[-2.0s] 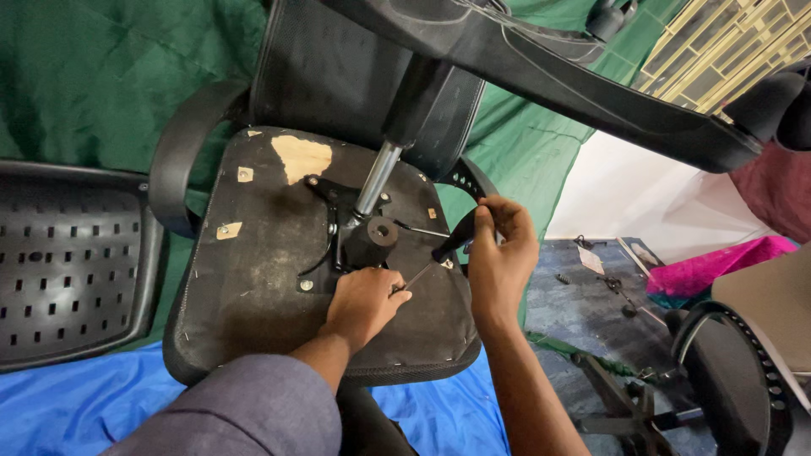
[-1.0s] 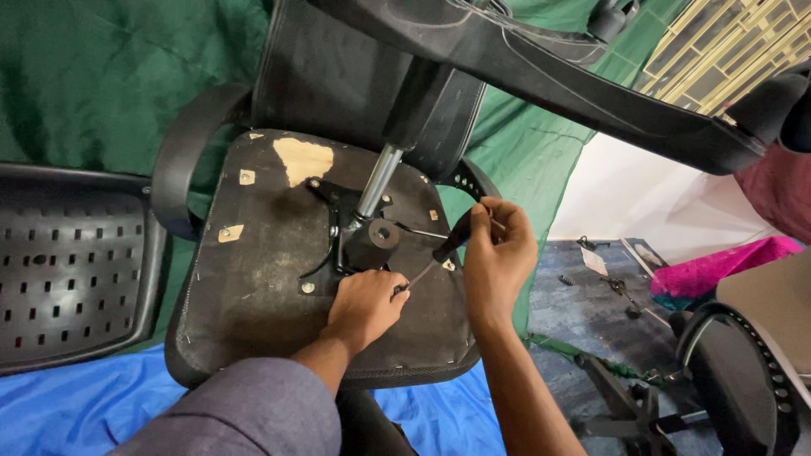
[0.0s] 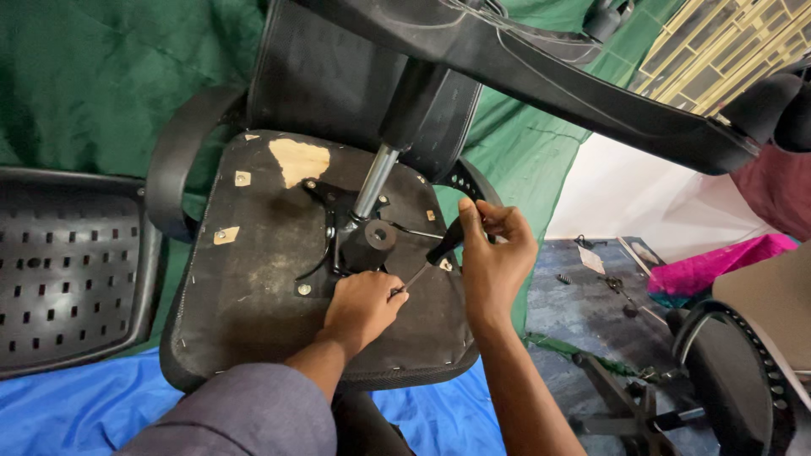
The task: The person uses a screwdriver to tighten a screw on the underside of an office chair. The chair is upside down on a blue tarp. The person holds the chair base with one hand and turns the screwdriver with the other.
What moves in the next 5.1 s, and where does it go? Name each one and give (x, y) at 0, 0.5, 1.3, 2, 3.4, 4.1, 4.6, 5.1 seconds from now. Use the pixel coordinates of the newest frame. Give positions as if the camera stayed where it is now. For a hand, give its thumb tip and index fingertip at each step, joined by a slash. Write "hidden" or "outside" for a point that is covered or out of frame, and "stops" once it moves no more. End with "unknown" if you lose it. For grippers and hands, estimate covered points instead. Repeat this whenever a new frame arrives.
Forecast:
right hand: (467, 202)/(476, 212) (477, 212)/(475, 208) (462, 206)/(472, 211) (472, 210)/(480, 209) stops

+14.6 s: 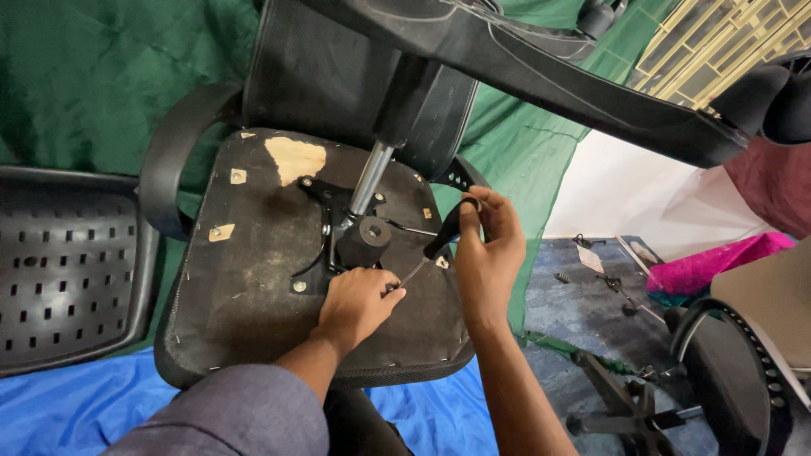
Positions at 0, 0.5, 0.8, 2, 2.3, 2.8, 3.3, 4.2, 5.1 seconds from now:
right hand: (468, 203)/(471, 195) (475, 204)/(476, 200) (460, 202)/(469, 207) (468, 207)/(469, 205) (461, 201)/(469, 210) (471, 208)/(480, 214) (473, 203)/(475, 203) (470, 211)/(472, 211) (468, 208)/(477, 213)

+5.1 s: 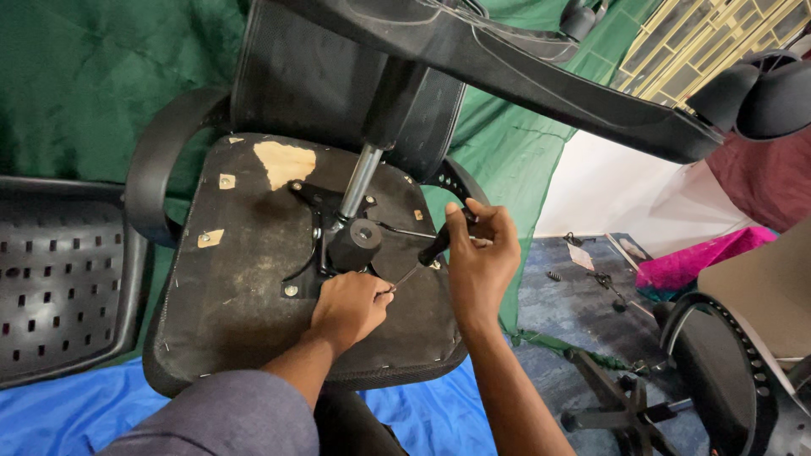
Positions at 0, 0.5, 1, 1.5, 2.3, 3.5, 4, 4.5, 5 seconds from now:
right hand: (455, 208)/(464, 212) (458, 207)/(462, 211) (464, 209)/(464, 210) (472, 203)/(464, 215) (464, 207)/(467, 202) stops

